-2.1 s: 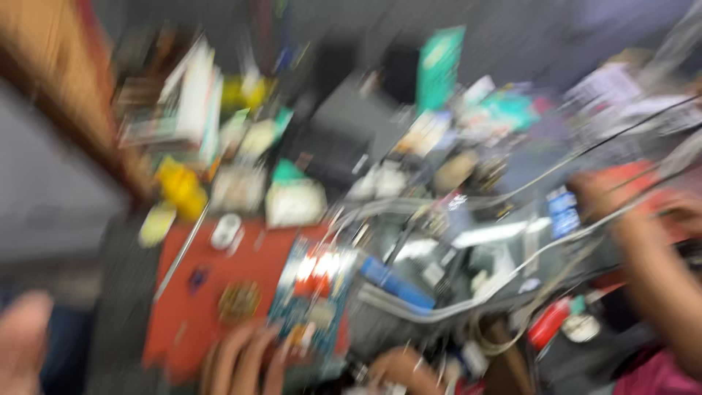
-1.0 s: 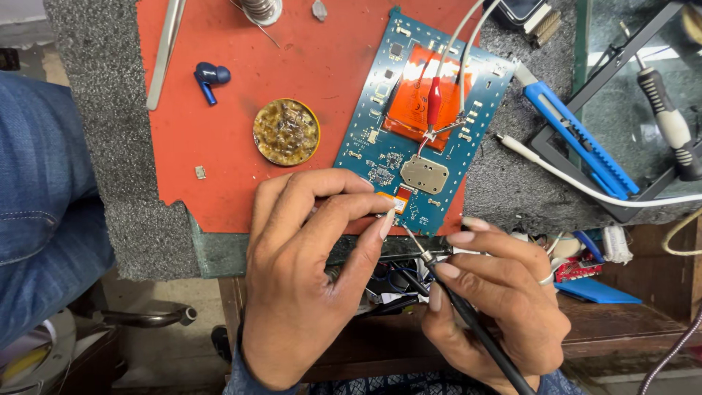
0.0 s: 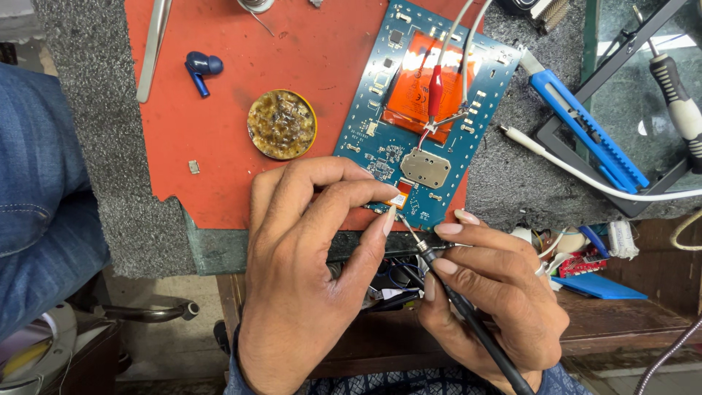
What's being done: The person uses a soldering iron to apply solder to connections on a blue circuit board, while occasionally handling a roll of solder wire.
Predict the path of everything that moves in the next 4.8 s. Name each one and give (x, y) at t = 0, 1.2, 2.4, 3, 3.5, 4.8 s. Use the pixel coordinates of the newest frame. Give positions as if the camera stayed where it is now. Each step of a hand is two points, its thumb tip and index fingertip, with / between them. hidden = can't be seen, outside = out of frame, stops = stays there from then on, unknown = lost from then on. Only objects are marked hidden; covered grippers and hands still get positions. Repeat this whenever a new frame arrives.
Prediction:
black soldering iron: (469, 316) (529, 351) (477, 336) (517, 349) (499, 339) (506, 313)
white spool of solder wire: (256, 4) outside (321, 333) (335, 302) (353, 283) (360, 279)
left hand: (386, 222)/(384, 195) outside (372, 340)/(367, 314) (375, 265)/(361, 255) (387, 248)/(368, 239) (382, 242)/(361, 239)
right hand: (420, 271)/(447, 265) (482, 299)/(513, 281) (404, 308)/(436, 312) (465, 300)/(491, 255) (440, 278)/(481, 273) (445, 254)/(473, 255)

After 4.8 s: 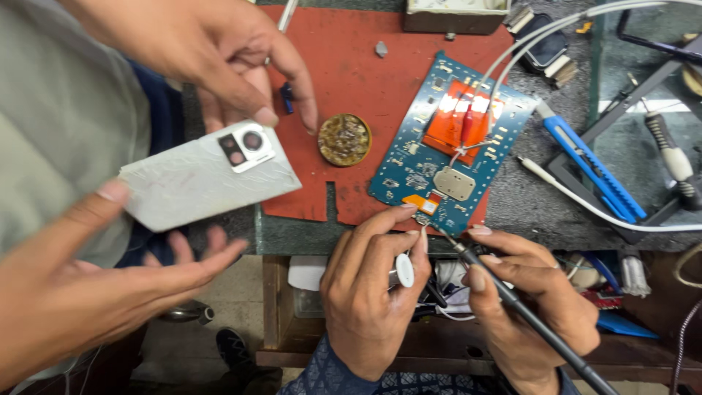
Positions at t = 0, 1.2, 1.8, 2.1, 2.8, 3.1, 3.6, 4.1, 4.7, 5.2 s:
black soldering iron: (524, 314) (522, 322) (563, 380) (577, 387) (581, 388) (531, 339) (528, 334) (525, 332) (522, 330) (520, 330)
white spool of solder wire: (401, 271) (416, 264) (406, 261) (403, 260) (407, 265) stops
left hand: (421, 244)/(407, 237) (372, 322)/(422, 293) (637, 206)/outside (664, 209)/outside (407, 223)/(381, 198) (429, 241)/(417, 240) (430, 240)/(416, 236) stops
right hand: (474, 260)/(498, 263) (466, 264)/(491, 266) (469, 266)/(494, 269) (471, 267)/(495, 269) (470, 267)/(495, 268) (458, 268)/(485, 268) (456, 267)/(482, 267) unknown

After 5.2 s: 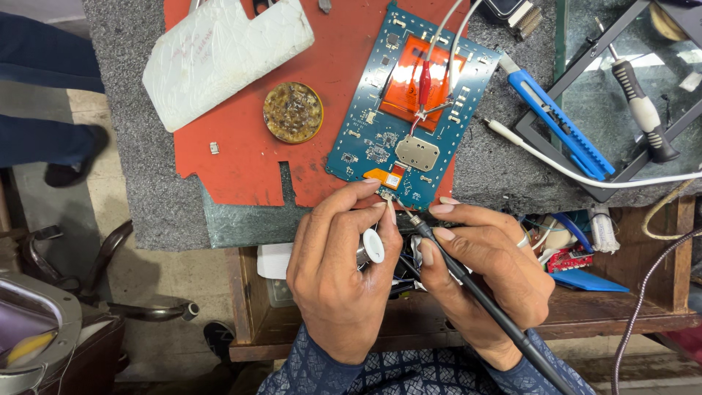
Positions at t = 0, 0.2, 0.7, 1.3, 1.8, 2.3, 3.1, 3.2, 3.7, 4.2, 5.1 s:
black soldering iron: (488, 304) (488, 304) (488, 303) (487, 304) (486, 304) (485, 304) (486, 305) (486, 305) (509, 300) (564, 228) (448, 265)
white spool of solder wire: (370, 247) (369, 247) (369, 248) (368, 248) (370, 247) (369, 249) (367, 252) (367, 253) (362, 253) (357, 270) (308, 284)
left hand: (390, 215)/(375, 212) (390, 214)/(374, 212) (391, 217)/(375, 214) (390, 216)/(375, 214) (392, 217)/(376, 212) (391, 216)/(375, 214) (388, 220)/(372, 217) (389, 221)/(373, 218) (386, 220)/(371, 217) (369, 235)/(348, 226) (357, 273)/(349, 271)
right hand: (418, 242)/(442, 239) (418, 242)/(443, 239) (419, 241)/(444, 239) (418, 245)/(444, 241) (418, 245)/(444, 241) (418, 244)/(442, 240) (418, 246)/(444, 241) (418, 245)/(444, 241) (448, 238)/(477, 231) (545, 227)/(533, 226) (396, 245)/(396, 236)

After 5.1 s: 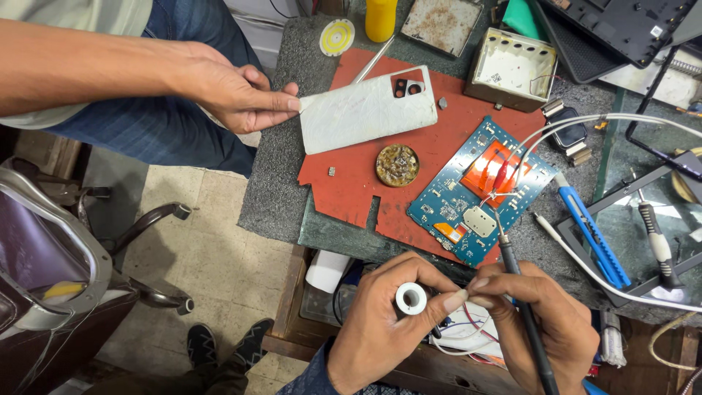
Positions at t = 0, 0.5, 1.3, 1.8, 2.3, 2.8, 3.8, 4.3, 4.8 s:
black soldering iron: (526, 316) (571, 326) (575, 335) (585, 339) (595, 347) (601, 348) (519, 363) (534, 352) (610, 312)
white spool of solder wire: (410, 298) (278, 152) (319, 119) (445, 44) hidden hidden (410, 323) (404, 319) (424, 290)
left hand: (460, 299)/(446, 298) (311, 125)/(299, 103) (338, 117)/(347, 84) (457, 18)/(467, 7) unknown
right hand: (479, 291)/(486, 282) (536, 281)/(547, 278) (539, 282)/(557, 279) (549, 285)/(566, 283) (559, 290)/(577, 287) (570, 293)/(577, 286) (473, 323)/(481, 325) (497, 319)/(489, 309) (544, 286)/(544, 273)

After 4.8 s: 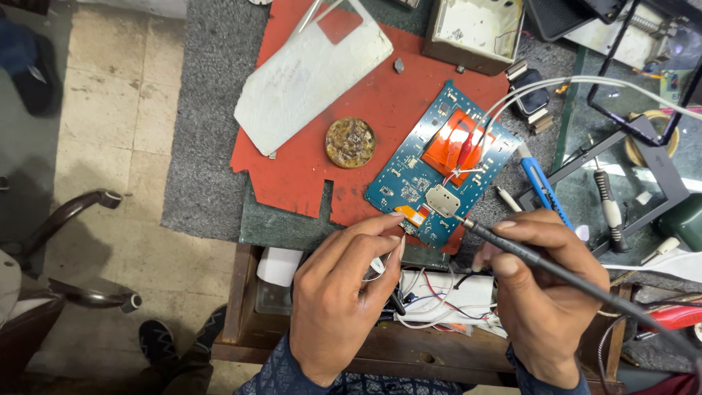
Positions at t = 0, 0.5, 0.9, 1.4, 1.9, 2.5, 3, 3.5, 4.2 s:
black soldering iron: (570, 276) (538, 231) (528, 207) (528, 203) (531, 203) (529, 205) (527, 208) (526, 209) (521, 213)
right hand: (504, 252)/(503, 237) (494, 223)/(494, 214) (470, 204)/(473, 204) stops

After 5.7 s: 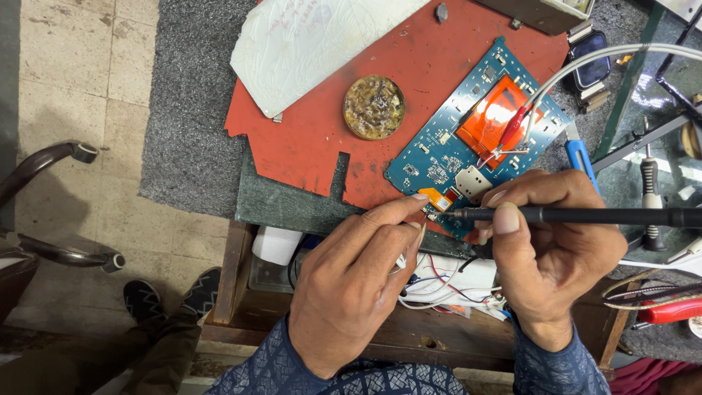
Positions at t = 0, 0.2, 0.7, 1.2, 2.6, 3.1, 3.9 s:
black soldering iron: (570, 215) (568, 215) (567, 217) (568, 219) (570, 217) (617, 254) (621, 323)
white spool of solder wire: (399, 262) (398, 263) (399, 262) (401, 262) (402, 257) (405, 258) (363, 174)
left hand: (418, 245)/(409, 235) (419, 246)/(409, 235) (418, 244)/(407, 236) (420, 245)/(410, 236) (423, 241)/(414, 227) (427, 242)/(422, 230) (403, 150)/(390, 147)
right hand: (509, 201)/(516, 199) (509, 202)/(516, 200) (512, 201)/(518, 200) (526, 199)/(535, 197) (516, 201)/(519, 203) (577, 239)/(583, 230) (603, 259)/(609, 235)

